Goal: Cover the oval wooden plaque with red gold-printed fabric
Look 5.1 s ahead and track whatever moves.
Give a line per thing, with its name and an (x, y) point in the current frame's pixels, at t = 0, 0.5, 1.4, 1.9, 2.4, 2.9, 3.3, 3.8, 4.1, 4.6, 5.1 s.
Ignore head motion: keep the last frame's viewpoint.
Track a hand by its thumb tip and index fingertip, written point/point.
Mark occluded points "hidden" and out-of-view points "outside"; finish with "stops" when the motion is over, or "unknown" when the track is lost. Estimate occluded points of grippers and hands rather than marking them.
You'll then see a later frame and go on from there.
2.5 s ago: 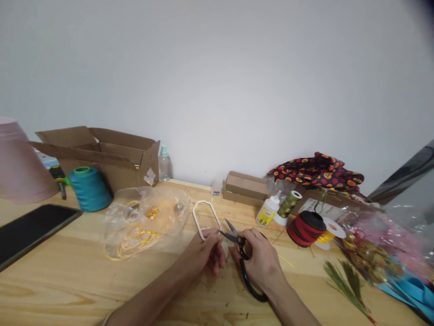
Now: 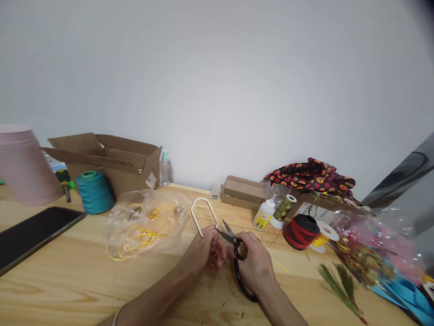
pale wooden oval frame: (204, 218) (203, 222) (201, 221) (201, 219) (202, 223) (200, 223) (212, 232) (205, 225) (207, 222) (213, 226) (228, 241)
black-handled scissors: (237, 249) (241, 250) (234, 252) (236, 250) (244, 250) (239, 251) (240, 248) (250, 248) (253, 247) (257, 251) (254, 253)
left hand: (222, 233)/(222, 249) (219, 231)/(219, 250) (218, 230)/(221, 243) (219, 229)/(225, 243) (219, 233)/(223, 252) (218, 232)/(222, 245) (231, 247)/(240, 270) (222, 235)/(225, 259) (221, 235)/(221, 251) (224, 241)/(215, 258) (234, 268)/(220, 275)
right hand: (234, 242)/(236, 242) (232, 249)/(235, 243) (232, 250)/(230, 248) (236, 247)/(231, 248) (235, 247)/(235, 242) (235, 251)/(233, 245) (234, 241)/(233, 240) (238, 248)/(241, 240) (240, 248)/(241, 238) (241, 243)/(241, 233) (235, 252)/(234, 241)

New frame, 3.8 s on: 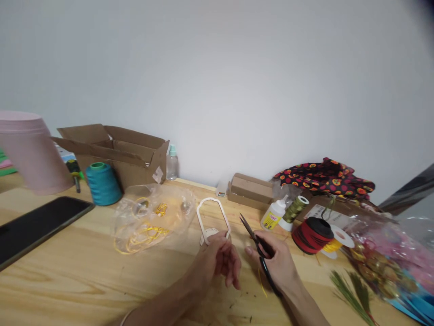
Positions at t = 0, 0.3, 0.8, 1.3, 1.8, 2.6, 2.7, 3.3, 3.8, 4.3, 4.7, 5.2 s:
pale wooden oval frame: (214, 223) (215, 220) (222, 224) (238, 241) (245, 239) (248, 239) (248, 239) (248, 236) (250, 236) (244, 248) (219, 213) (220, 216)
black-handled scissors: (259, 249) (263, 249) (267, 254) (265, 256) (272, 254) (273, 253) (272, 254) (275, 255) (276, 259) (266, 257) (257, 248) (260, 246)
left hand: (230, 234)/(234, 260) (229, 235)/(230, 251) (233, 241)/(224, 259) (244, 270)/(229, 276) (241, 264)/(235, 278) (243, 279)/(251, 277) (243, 274)/(251, 276) (241, 257)/(246, 269) (246, 263)/(242, 269) (242, 268)/(231, 287) (227, 230)/(226, 248) (227, 235)/(223, 260)
right hand: (246, 248)/(249, 240) (249, 249)/(250, 238) (250, 244)/(250, 233) (245, 253)/(244, 241) (256, 250)/(255, 241) (256, 249)/(254, 238) (256, 249)/(254, 238) (255, 250)/(256, 238) (255, 248)/(258, 239) (255, 250)/(251, 239) (248, 255)/(252, 236) (251, 245)/(255, 234)

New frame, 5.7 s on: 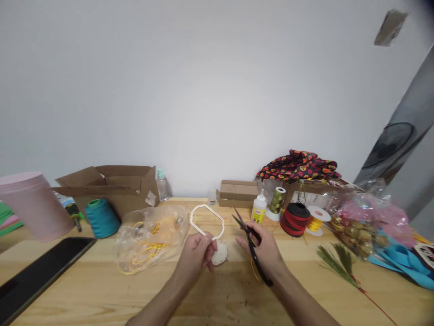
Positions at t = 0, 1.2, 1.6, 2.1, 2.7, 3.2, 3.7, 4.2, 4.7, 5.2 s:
pale wooden oval frame: (207, 223) (202, 224) (199, 226) (201, 228) (202, 230) (204, 232) stops
black-handled scissors: (251, 242) (241, 242) (238, 245) (240, 243) (242, 245) (241, 247) (243, 247) (239, 249) stops
left hand: (212, 237)/(216, 250) (218, 233)/(216, 248) (217, 231)/(219, 245) (219, 234)/(219, 254) (220, 236)/(219, 255) (220, 237)/(220, 259) (220, 241)/(221, 258) (221, 242)/(222, 264) (220, 242)/(221, 267) (222, 246)/(220, 266)
right hand: (237, 237)/(239, 229) (236, 247)/(236, 234) (234, 246)/(235, 240) (239, 243)/(236, 239) (241, 246)/(236, 240) (240, 247)/(234, 242) (238, 248)/(235, 240) (238, 251)/(233, 245) (236, 253)/(232, 246) (238, 247)/(235, 241)

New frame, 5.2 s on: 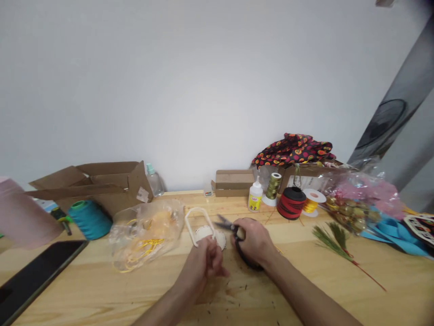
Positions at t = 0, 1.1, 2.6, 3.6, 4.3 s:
pale wooden oval frame: (200, 227) (196, 223) (194, 222) (190, 221) (196, 223)
left hand: (220, 237)/(218, 258) (216, 230)/(217, 247) (213, 229)/(213, 245) (209, 228)/(217, 241) (214, 232)/(217, 248)

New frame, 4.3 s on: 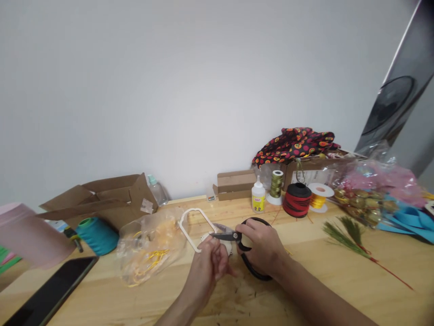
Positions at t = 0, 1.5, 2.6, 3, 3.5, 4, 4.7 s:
pale wooden oval frame: (198, 230) (205, 228) (223, 233) (224, 229) (225, 229) (219, 230) (202, 227)
black-handled scissors: (240, 240) (249, 234) (248, 238) (250, 237) (251, 236) (248, 235) (241, 240)
left hand: (218, 239)/(221, 255) (216, 238)/(214, 258) (229, 259)/(228, 271) (234, 250)/(237, 262) (230, 251)/(238, 265) (229, 246)/(225, 264) (217, 238)/(214, 255)
right hand: (244, 241)/(238, 233) (239, 232)/(237, 228) (227, 241)/(234, 237) (231, 234)/(236, 232) (231, 234)/(236, 230) (231, 235)/(235, 233) (241, 240)/(236, 234)

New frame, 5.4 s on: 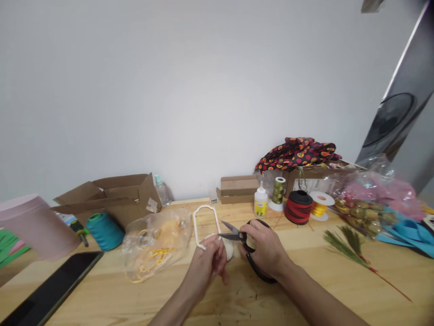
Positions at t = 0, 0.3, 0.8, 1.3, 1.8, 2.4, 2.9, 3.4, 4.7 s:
pale wooden oval frame: (207, 228) (208, 229) (202, 226) (205, 227) (208, 231) (210, 233) (209, 237) (228, 249) (226, 240)
black-handled scissors: (245, 241) (247, 240) (242, 244) (242, 242) (245, 242) (244, 242) (256, 236) (259, 239) (243, 237)
left hand: (221, 237)/(217, 257) (225, 241)/(222, 261) (217, 236)/(214, 254) (219, 235)/(219, 259) (221, 239)/(222, 265) (226, 245)/(226, 273) (227, 243)/(228, 267) (225, 243)/(229, 235) (222, 233)/(227, 234)
right hand: (244, 242)/(240, 237) (248, 240)/(243, 236) (241, 243)/(238, 238) (240, 250)/(238, 238) (244, 244)/(241, 239) (246, 241)/(243, 237) (240, 230)/(240, 224) (244, 250)/(240, 239) (246, 240)/(241, 228)

